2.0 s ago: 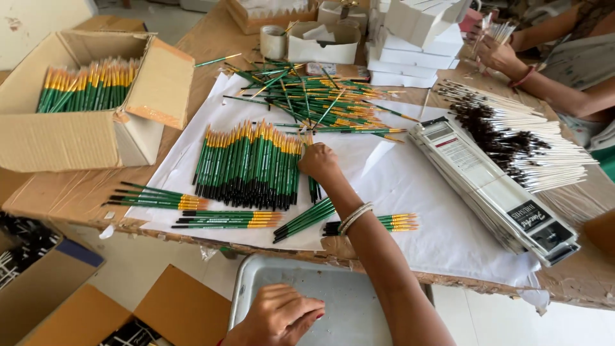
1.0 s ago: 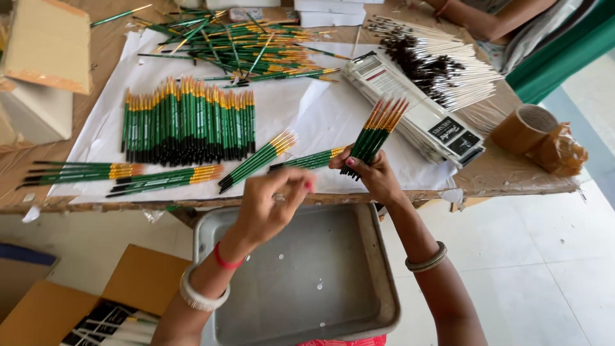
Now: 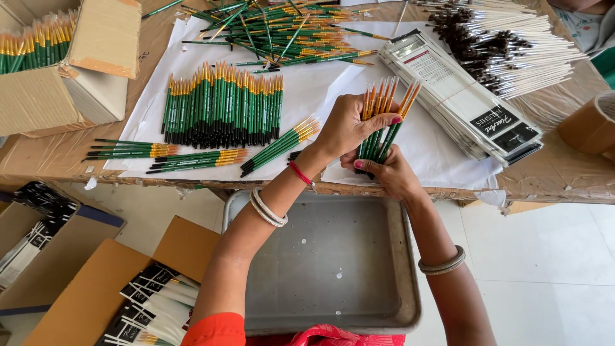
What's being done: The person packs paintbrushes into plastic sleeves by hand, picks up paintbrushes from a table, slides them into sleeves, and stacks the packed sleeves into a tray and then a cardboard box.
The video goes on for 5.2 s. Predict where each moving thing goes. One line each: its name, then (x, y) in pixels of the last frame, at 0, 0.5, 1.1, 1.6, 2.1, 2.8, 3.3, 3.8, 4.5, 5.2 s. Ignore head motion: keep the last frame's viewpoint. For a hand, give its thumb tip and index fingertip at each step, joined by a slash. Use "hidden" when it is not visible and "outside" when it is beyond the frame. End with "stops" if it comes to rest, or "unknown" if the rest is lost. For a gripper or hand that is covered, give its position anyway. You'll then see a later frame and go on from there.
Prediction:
bunch of green paintbrushes: (381, 128) (383, 127) (382, 127) (331, 120) (400, 152) (394, 152) stops
bunch of green paintbrushes: hidden hidden hidden hidden hidden hidden (277, 110) (261, 71) (330, 127) (326, 129)
left hand: (398, 118)/(395, 111) (390, 119)/(392, 112) (388, 120)/(386, 117) (358, 117)/(363, 120) (412, 159)/(389, 147) (237, 156)/(248, 163) (218, 144)/(233, 166) (214, 141)/(226, 161) (275, 123)/(290, 117) (321, 124)/(320, 125)
right hand: (356, 163)/(350, 157) (358, 160)/(353, 155) (358, 162)/(351, 154) (408, 134)/(394, 131) (477, 147)/(459, 151) (402, 125)/(398, 119) (268, 106)/(287, 103) (254, 75)/(266, 82) (312, 159)/(306, 156) (309, 168)/(304, 160)

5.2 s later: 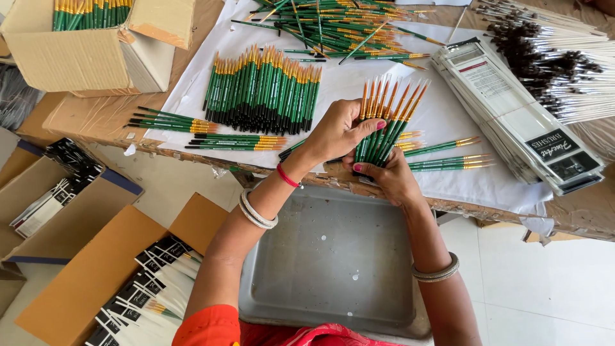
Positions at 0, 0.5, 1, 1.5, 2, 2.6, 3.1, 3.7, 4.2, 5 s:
bunch of green paintbrushes: (383, 129) (381, 130) (379, 130) (380, 129) (289, 153) (271, 156) (377, 220) (536, 161) outside outside
left hand: (384, 124)/(380, 124) (385, 125)/(387, 118) (382, 122)/(390, 120) (382, 119)/(389, 114) (308, 140)/(299, 159) (297, 140)/(296, 161) (380, 199)/(399, 227) outside/(358, 335) (523, 175)/(533, 171) (529, 154)/(536, 159)
right hand: (356, 167)/(352, 157) (353, 168)/(352, 161) (354, 168)/(352, 160) (357, 165)/(354, 157) (377, 135)/(370, 131) (339, 167)/(331, 154) (348, 269)/(339, 250) (513, 153)/(497, 183) outside/(600, 191) (602, 200)/(579, 180)

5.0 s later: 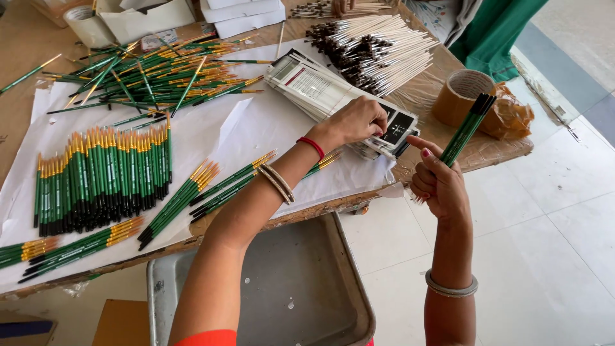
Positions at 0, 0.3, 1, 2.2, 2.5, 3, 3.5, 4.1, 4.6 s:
bunch of green paintbrushes: (459, 140) (450, 130) (451, 120) (413, 163) (328, 229) (299, 243) (216, 252) hidden hidden
printed plastic brush sleeve: hidden hidden hidden (356, 184) (289, 262) (254, 313) (220, 343) (239, 299) (278, 306)
left hand: (378, 129)/(384, 131) (378, 140)/(385, 128) (382, 121)/(381, 116) (326, 299)/(348, 275) (262, 308)/(249, 255) (256, 320)/(252, 299) (230, 316)/(226, 303) (218, 337)/(200, 335) (222, 312)/(223, 280)
right hand: (427, 149)/(410, 139) (422, 143)/(405, 137) (424, 133)/(403, 129) (375, 176)/(371, 169) (306, 249)/(305, 244) (261, 259)/(262, 255) (187, 284)/(189, 275) (259, 321)/(257, 301) (298, 303)/(296, 305)

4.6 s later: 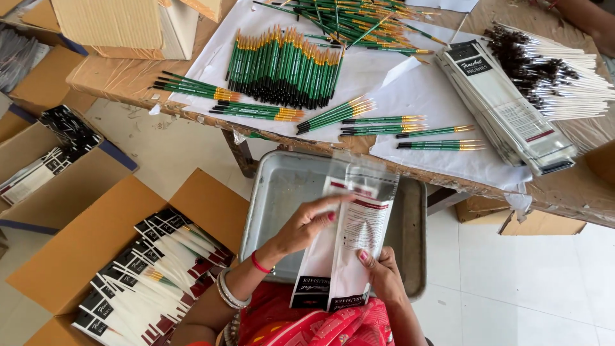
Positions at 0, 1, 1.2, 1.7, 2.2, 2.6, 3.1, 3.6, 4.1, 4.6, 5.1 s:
bunch of green paintbrushes: (439, 141) (439, 141) (439, 141) (439, 141) (439, 141) (439, 141) (439, 141) (439, 141) (439, 141) (436, 156) (436, 156)
printed plastic brush sleeve: (360, 240) (360, 248) (376, 215) (371, 241) (367, 271) (351, 258) (344, 251) (380, 220) stops
printed plastic brush sleeve: (319, 245) (367, 187) (368, 185) (365, 195) (368, 200) (339, 208) (322, 198) (364, 196) (344, 210) (342, 216) (345, 220)
left hand: (333, 212)/(346, 190) (369, 223)/(376, 208) (364, 227)/(379, 213) (364, 219)/(379, 201) (361, 231)/(371, 222) (337, 226)/(345, 224) (329, 209)/(324, 197) (354, 214)/(360, 192) (344, 239)/(340, 233) (340, 226)/(338, 221) (342, 229)/(339, 224)
right hand: (363, 254)/(357, 255) (381, 215)/(376, 194) (384, 211)/(383, 198) (451, 227)/(448, 209) (419, 241)/(421, 237) (398, 238)/(387, 233) (355, 252)/(354, 250) (390, 198)/(375, 198) (406, 185)/(397, 170) (441, 167)/(446, 140) (445, 169)/(444, 145)

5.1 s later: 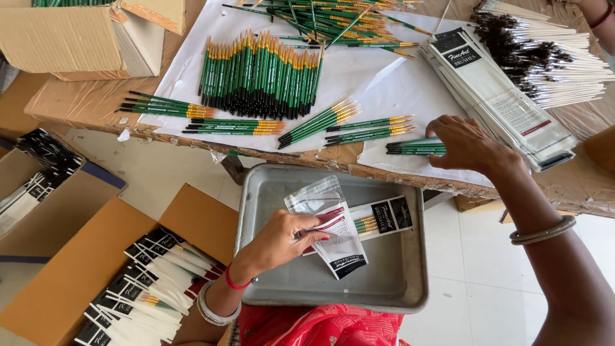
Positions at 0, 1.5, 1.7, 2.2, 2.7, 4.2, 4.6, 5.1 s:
bunch of green paintbrushes: (423, 147) (354, 194) hidden hidden hidden hidden hidden hidden
printed plastic brush sleeve: (329, 227) (351, 198) (354, 211) (351, 247) (352, 261) (348, 287) (344, 273) (343, 267)
printed plastic brush sleeve: hidden hidden hidden (318, 262) (317, 274) (318, 261) (309, 261) (302, 256)
left hand: (327, 237)/(323, 232) (351, 207)/(341, 194) (351, 219)/(334, 209) (332, 216)/(340, 190) (354, 216)/(366, 203) (340, 263)/(348, 249) (328, 251)/(337, 248) (329, 246)/(326, 238)
right hand: (433, 161)/(431, 135) (396, 186)/(380, 136) (351, 234)/(353, 204) (356, 252)/(348, 258) (398, 216)/(401, 209) (390, 257)/(393, 254) (391, 254)/(379, 252) (360, 263)/(364, 240)

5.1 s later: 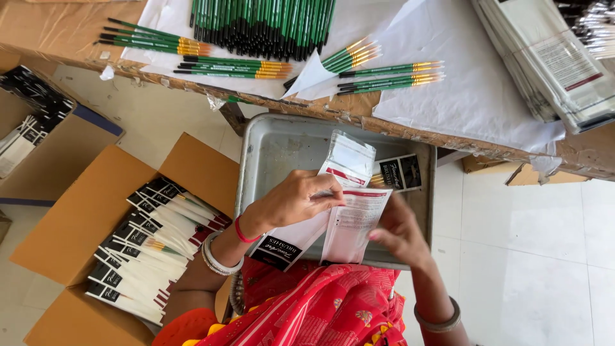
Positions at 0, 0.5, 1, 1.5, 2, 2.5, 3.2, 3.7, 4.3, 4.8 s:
bunch of green paintbrushes: (389, 77) (389, 77) (389, 77) (373, 87) (528, 73) (430, 83) (375, 139) hidden hidden hidden
printed plastic brush sleeve: (309, 211) (318, 164) (350, 178) (321, 168) (332, 142) (325, 130) (380, 149) (362, 196) (361, 200) (355, 227)
left hand: (340, 202)/(337, 194) (336, 190)/(343, 170) (341, 229)/(343, 222) (338, 219)/(338, 212) (354, 193)/(349, 184) (359, 162)/(363, 152) (371, 171)/(358, 161) (374, 176)/(358, 164) (360, 166)/(367, 160) (368, 183)/(381, 164)
right hand: (370, 221)/(376, 196) (364, 202)/(368, 170) (387, 138)/(375, 126) (381, 99)/(382, 85) (530, 56)/(499, 88) (373, 87)/(387, 115) (410, 177)/(403, 115) (364, 216)/(364, 172) (358, 225)/(358, 213) (376, 181)/(375, 158)

